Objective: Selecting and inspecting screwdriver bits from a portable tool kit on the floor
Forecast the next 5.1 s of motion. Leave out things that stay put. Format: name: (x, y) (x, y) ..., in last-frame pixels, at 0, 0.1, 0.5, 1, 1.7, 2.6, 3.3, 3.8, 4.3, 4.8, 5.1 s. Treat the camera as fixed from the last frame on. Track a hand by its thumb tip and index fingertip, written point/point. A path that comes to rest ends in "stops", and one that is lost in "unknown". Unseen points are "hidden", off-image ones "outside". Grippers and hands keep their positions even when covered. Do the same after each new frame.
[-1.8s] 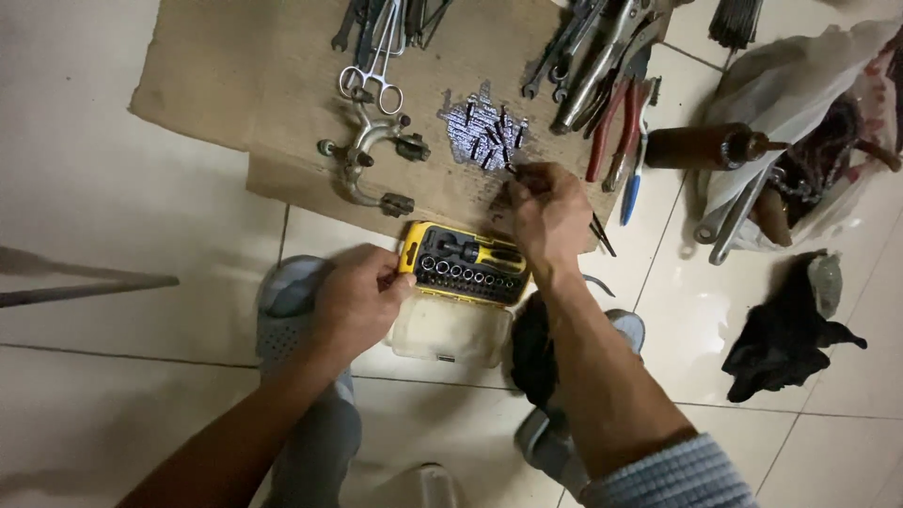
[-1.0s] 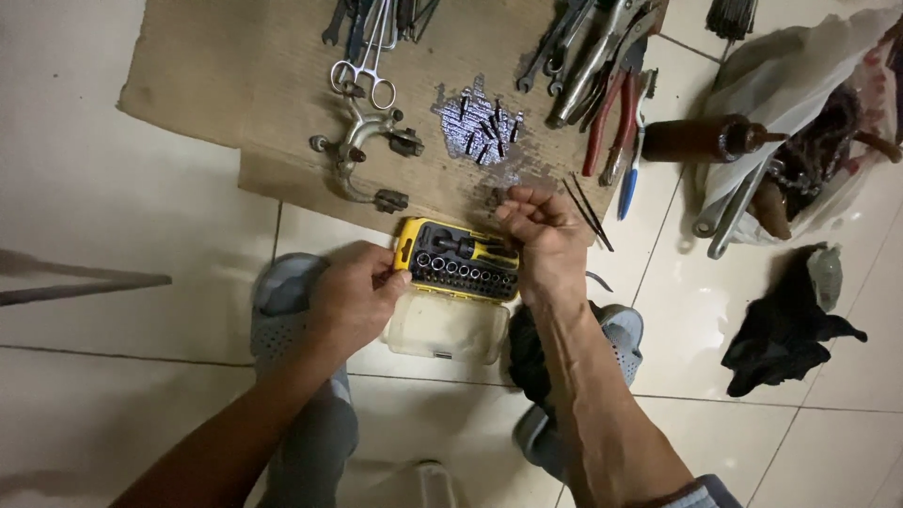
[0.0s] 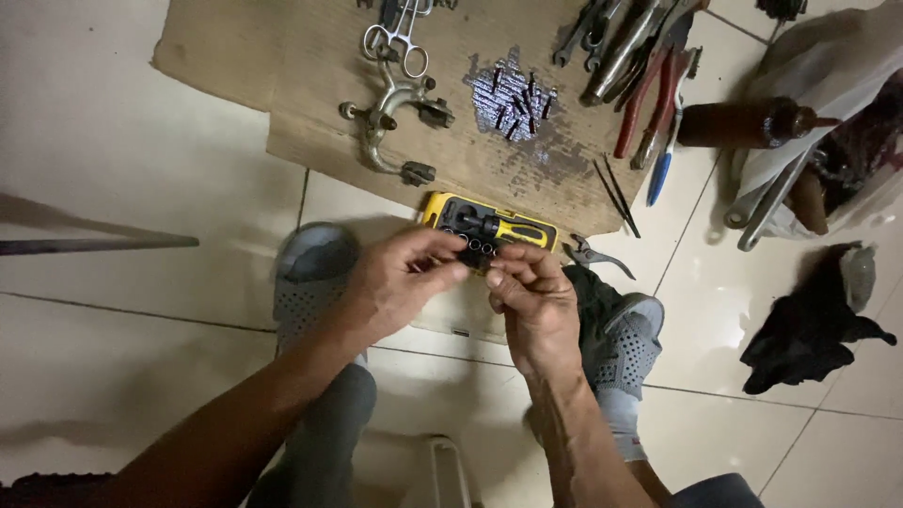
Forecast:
small dark screwdriver bit: (488, 260) (480, 263) (477, 264) (473, 260) (470, 261) hidden hidden hidden hidden hidden hidden
small dark screwdriver bit: (497, 79) (497, 79) (497, 79) (497, 79) (497, 79) (497, 79) (497, 79) (505, 100) (515, 126) (513, 177) (507, 240)
left hand: (463, 273)/(461, 247) (478, 280)/(478, 252) (462, 259)/(467, 249) (459, 249)/(465, 243) (426, 250)/(414, 225) stops
right hand: (488, 275)/(507, 249) (484, 276)/(502, 252) (481, 280)/(499, 249) (475, 274)/(482, 263) (474, 267)/(473, 270) (471, 249)/(466, 256) (525, 104)/(530, 96) (499, 74)/(515, 65) (537, 126)/(534, 122) (522, 187)/(518, 168) (506, 251)/(514, 224)

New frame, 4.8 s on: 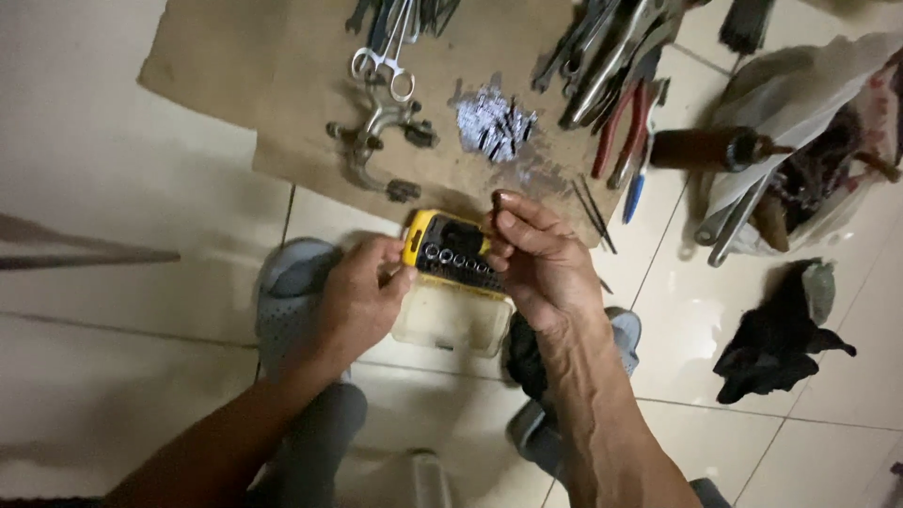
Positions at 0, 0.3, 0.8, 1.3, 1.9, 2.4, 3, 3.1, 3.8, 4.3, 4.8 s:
small dark screwdriver bit: (497, 205) (492, 262) (480, 275) (468, 283) (467, 284) (474, 284) (470, 270) hidden hidden hidden hidden
right hand: (506, 214)/(502, 196) (490, 273)/(498, 247) (475, 286)/(485, 264) (469, 293)/(475, 278) (464, 294)/(477, 276) (473, 287)/(486, 277) (464, 275)/(471, 269) (465, 274)/(464, 268) (463, 273)/(464, 254) (528, 172)/(533, 165) (502, 143)/(506, 131)

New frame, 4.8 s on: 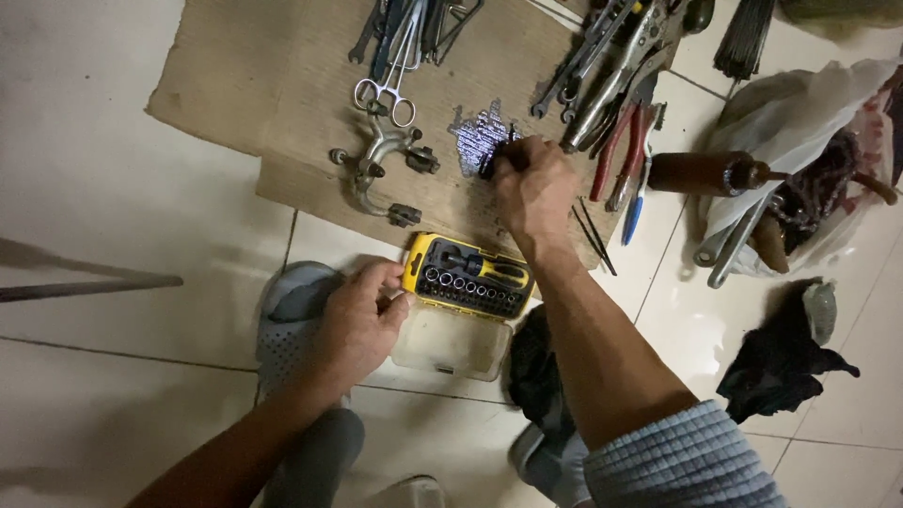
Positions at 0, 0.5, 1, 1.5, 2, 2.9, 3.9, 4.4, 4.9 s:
small dark screwdriver bit: hidden hidden (510, 270) (469, 301) hidden hidden hidden hidden hidden
small dark screwdriver bit: (523, 157) (523, 157) (523, 157) (523, 157) (523, 157) (523, 157) (523, 153) (511, 195) (508, 229)
right hand: (496, 167)/(501, 156) (497, 162)/(506, 153) (519, 277)/(528, 263) (469, 309)/(474, 302) (464, 300)/(466, 306) (472, 294)/(467, 296) (521, 164)/(528, 156) (520, 201)/(527, 176) (522, 233)/(530, 229)

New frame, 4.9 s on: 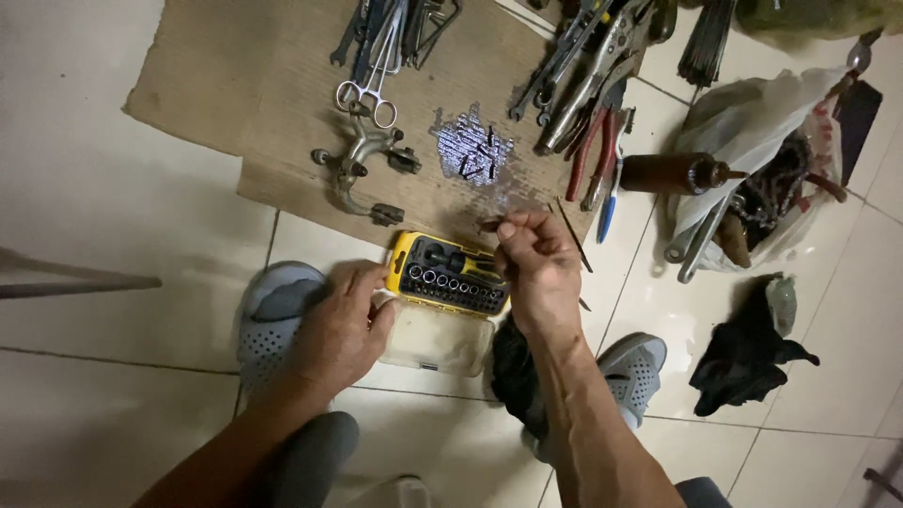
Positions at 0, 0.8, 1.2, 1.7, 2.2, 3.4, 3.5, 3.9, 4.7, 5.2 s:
small dark screwdriver bit: (491, 224) (496, 264) (470, 304) (460, 299) (457, 295) hidden hidden hidden hidden hidden
small dark screwdriver bit: hidden hidden hidden hidden hidden hidden hidden hidden (502, 138) (511, 231)
right hand: (505, 228)/(513, 223) (513, 265)/(513, 262) (472, 311)/(475, 304) (464, 305)/(462, 297) (464, 305)/(461, 295) (463, 296)/(455, 296) (464, 299)/(454, 295) (506, 199)/(511, 194) (504, 149)/(509, 134) (523, 233)/(529, 230)

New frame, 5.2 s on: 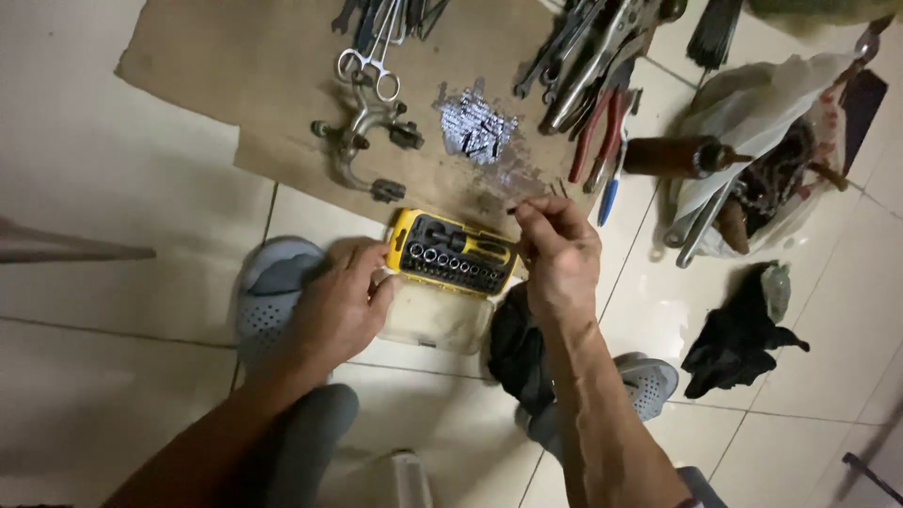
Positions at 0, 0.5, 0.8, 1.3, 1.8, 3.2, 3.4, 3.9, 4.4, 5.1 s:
small dark screwdriver bit: (512, 210) (478, 289) (467, 281) (468, 273) hidden hidden hidden hidden hidden hidden
small dark screwdriver bit: hidden hidden hidden hidden hidden hidden (489, 125) (519, 246) (480, 282) (483, 268)
right hand: (524, 213)/(530, 210) (482, 296)/(485, 288) (470, 285)/(477, 279) (470, 281)/(472, 275) (468, 276)/(464, 274) (487, 129)/(493, 112) (490, 128)/(495, 115) (522, 252)/(527, 242) (478, 288)/(482, 281) (476, 278)/(478, 274)

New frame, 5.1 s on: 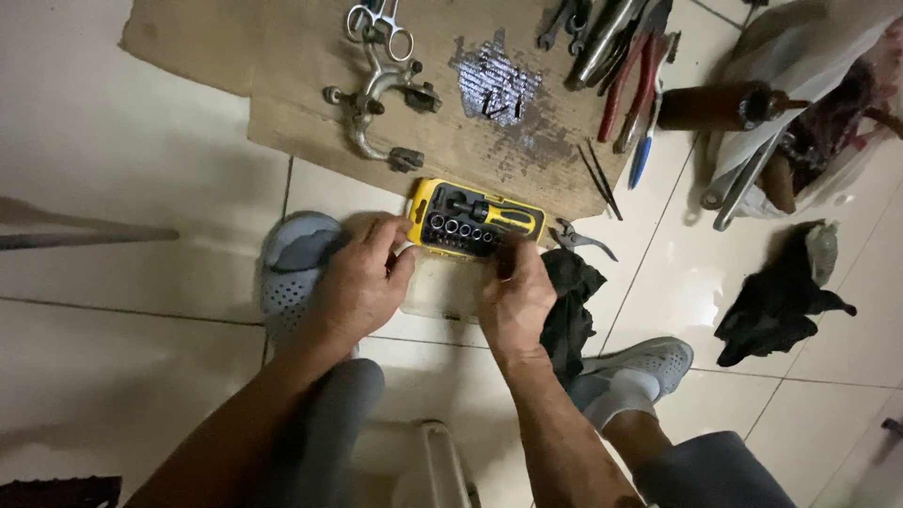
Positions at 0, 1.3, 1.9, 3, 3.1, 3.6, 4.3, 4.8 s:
small dark screwdriver bit: hidden hidden (485, 107) (508, 188) (503, 219) (460, 257) (440, 252) (441, 246)
right hand: (493, 253)/(496, 249) (521, 132)/(529, 127) (486, 111)/(499, 100) (515, 190)/(524, 183) (510, 221)/(515, 215) (463, 262)/(461, 259) (439, 257)/(442, 254) (445, 249)/(449, 253)

